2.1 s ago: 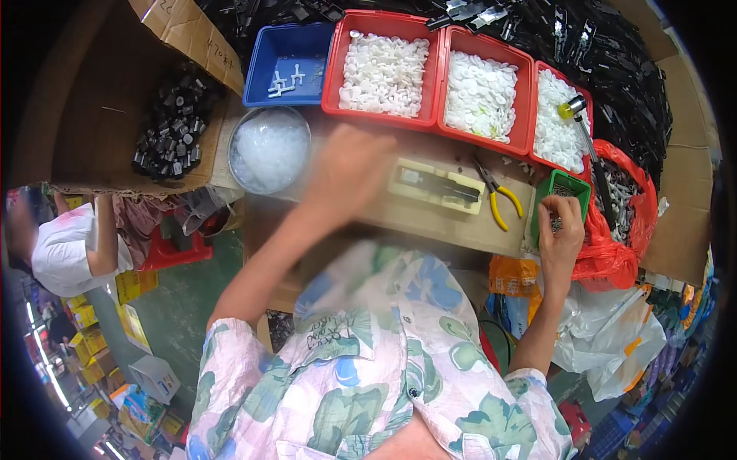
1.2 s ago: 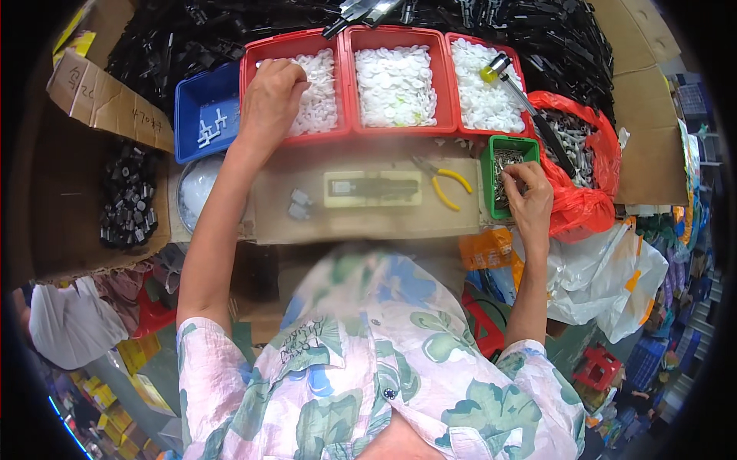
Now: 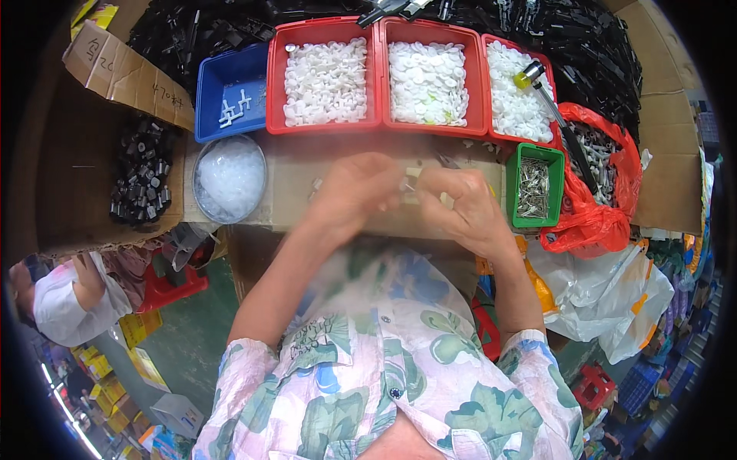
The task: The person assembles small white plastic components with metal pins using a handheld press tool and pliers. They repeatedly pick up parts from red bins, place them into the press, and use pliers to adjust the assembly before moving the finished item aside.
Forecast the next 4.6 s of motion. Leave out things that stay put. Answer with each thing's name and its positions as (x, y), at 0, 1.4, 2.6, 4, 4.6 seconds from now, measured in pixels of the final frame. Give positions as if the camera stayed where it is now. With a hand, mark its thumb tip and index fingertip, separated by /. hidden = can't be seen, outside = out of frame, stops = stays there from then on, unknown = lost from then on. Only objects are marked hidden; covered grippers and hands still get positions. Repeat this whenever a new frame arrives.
small white plastic gear: hidden hidden hidden (442, 166) (414, 179)
left hand: (396, 169)/(397, 172) (377, 211)/(376, 188) (397, 116)/(405, 104) (432, 172)/(438, 157) (403, 198)/(403, 174)
right hand: (424, 197)/(431, 196) (393, 182)/(396, 174) (522, 184)/(524, 179) (451, 177)/(457, 167) (421, 189)/(426, 182)

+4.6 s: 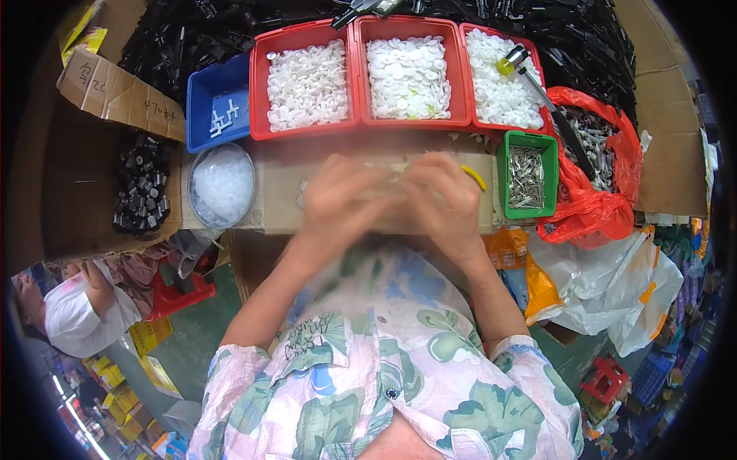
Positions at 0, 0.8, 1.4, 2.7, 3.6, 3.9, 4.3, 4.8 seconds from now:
small white plastic gear: hidden hidden hidden (434, 154) (400, 187) (399, 189) (419, 196) (425, 196)
left hand: (389, 195)/(386, 171) (365, 209)/(380, 190) (358, 208)/(372, 192) (403, 195)/(411, 178) (394, 179)/(398, 176) (396, 185)/(400, 181) (403, 191)/(413, 186) (418, 195)/(428, 191)
right hand: (405, 185)/(409, 177) (390, 186)/(391, 178) (385, 187)/(386, 181) (441, 155)/(441, 154) (518, 178)/(516, 180) (521, 178)/(519, 176) (441, 208)/(444, 200) (435, 217)/(439, 201)

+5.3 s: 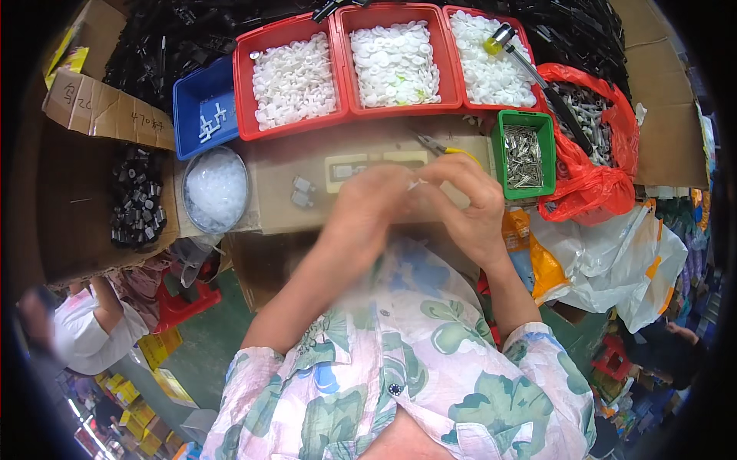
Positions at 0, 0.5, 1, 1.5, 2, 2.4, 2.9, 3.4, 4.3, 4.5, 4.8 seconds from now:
small white plastic gear: (413, 184) (402, 183) (388, 174) hidden hidden hidden hidden hidden hidden hidden hidden
left hand: (398, 175)/(409, 173) (409, 202)/(404, 173) (379, 200)/(369, 171) (375, 205)/(377, 184) (372, 204)/(377, 179) (373, 198)/(376, 177) (264, 144)/(257, 131) (229, 110)/(216, 111) (214, 176)/(213, 162) (219, 175)/(217, 162) (246, 174)/(240, 156)
right hand: (425, 186)/(427, 173) (414, 189)/(416, 181) (397, 180)/(399, 175) (386, 170)/(390, 168) (387, 174)/(389, 169) (551, 111)/(549, 102) (588, 119)/(592, 110) (599, 119)/(603, 117) (584, 107)/(587, 104) (589, 108)/(590, 104) (523, 129)/(522, 115)

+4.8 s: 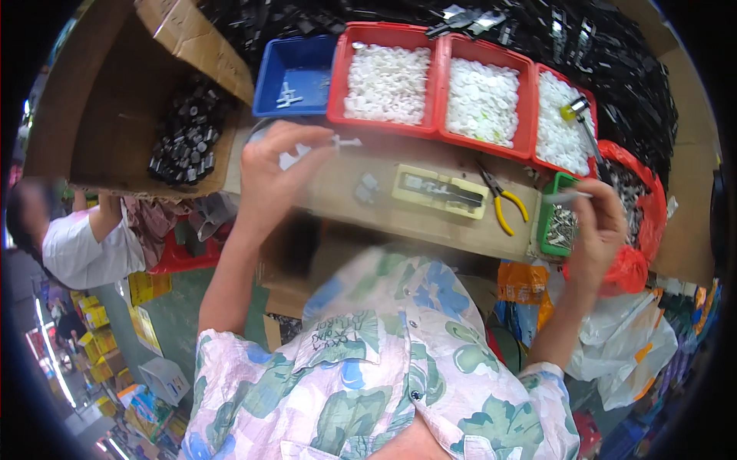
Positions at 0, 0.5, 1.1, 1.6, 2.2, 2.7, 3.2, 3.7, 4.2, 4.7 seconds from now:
black plastic housing cover: hidden hidden hidden hidden hidden hidden hidden (590, 64) (527, 128) (444, 145)
white T-shaped plastic piece: (344, 143) (428, 173) (436, 186) (441, 186) hidden hidden hidden hidden hidden hidden
slim gray rod with spring: (565, 197) (471, 179) (462, 192) (470, 193) (467, 195) (466, 198) (463, 196) (463, 196) (463, 196) hidden
left hand: (325, 153)/(326, 134) (409, 184)/(411, 163) (424, 191)/(428, 178) (427, 197)/(437, 171) (442, 197)/(452, 183) (444, 198)/(452, 189) (444, 196)/(450, 185) (435, 191)/(440, 180) (450, 175)/(455, 134) (420, 136)/(425, 124)
right hand: (576, 194)/(579, 182) (486, 186)/(491, 181) (480, 198)/(486, 192) (491, 198)/(495, 199) (478, 197)/(482, 197) (476, 203)/(483, 203) (576, 87)/(585, 78) (596, 66)/(599, 58) (541, 105)/(539, 86) (457, 177)/(465, 140)

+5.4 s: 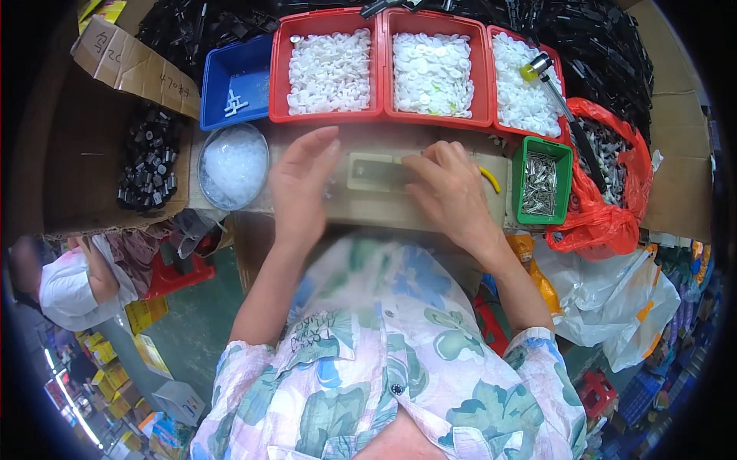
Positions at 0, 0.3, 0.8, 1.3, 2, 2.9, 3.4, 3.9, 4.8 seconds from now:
yellow-headed mallet with black grip: (572, 122) (572, 122) (569, 117) (562, 130) (480, 214) (468, 208) (475, 208) (477, 222) (602, 164)
black plastic housing cover: (394, 174) (394, 173) (415, 176) (413, 177) (415, 175) (399, 171) stops
left hand: (333, 146)/(332, 128) (339, 153)/(339, 137) (397, 203)/(403, 170) (393, 195)/(401, 172) (400, 195)/(406, 172) (410, 219)/(418, 189) (391, 211)/(398, 191) (385, 201)/(392, 184) (403, 181)/(419, 141)
right hand: (414, 188)/(411, 163) (414, 188)/(409, 162) (551, 119)/(560, 101) (555, 130)/(559, 124) (477, 215)/(480, 193) (448, 204)/(445, 175) (445, 198)/(447, 166) (452, 214)/(455, 192) (503, 191)/(506, 181)

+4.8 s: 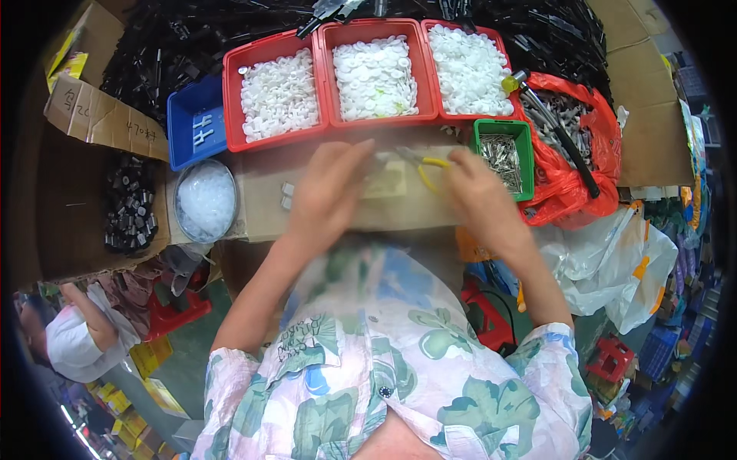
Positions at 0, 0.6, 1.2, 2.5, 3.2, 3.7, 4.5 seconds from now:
yellow-handled pliers: (424, 164) (439, 173) (421, 212) (427, 200) (427, 164) stops
black plastic housing base: hidden (357, 185) (374, 200) (366, 203) hidden hidden hidden
black plastic housing cover: (358, 182) (357, 183) (373, 198) (366, 200) hidden hidden hidden
left hand: (359, 186)/(366, 146) (364, 197)/(358, 173) (383, 210)/(370, 210) (368, 219)/(359, 225) (285, 237)/(281, 225) (303, 216)/(302, 197) (303, 212)/(300, 195)
right hand: (462, 178)/(463, 167) (456, 190)/(446, 183) (435, 224)/(430, 216) (440, 224)/(430, 207) (432, 190)/(439, 170) (373, 93)/(374, 81) (292, 30)/(293, 21)

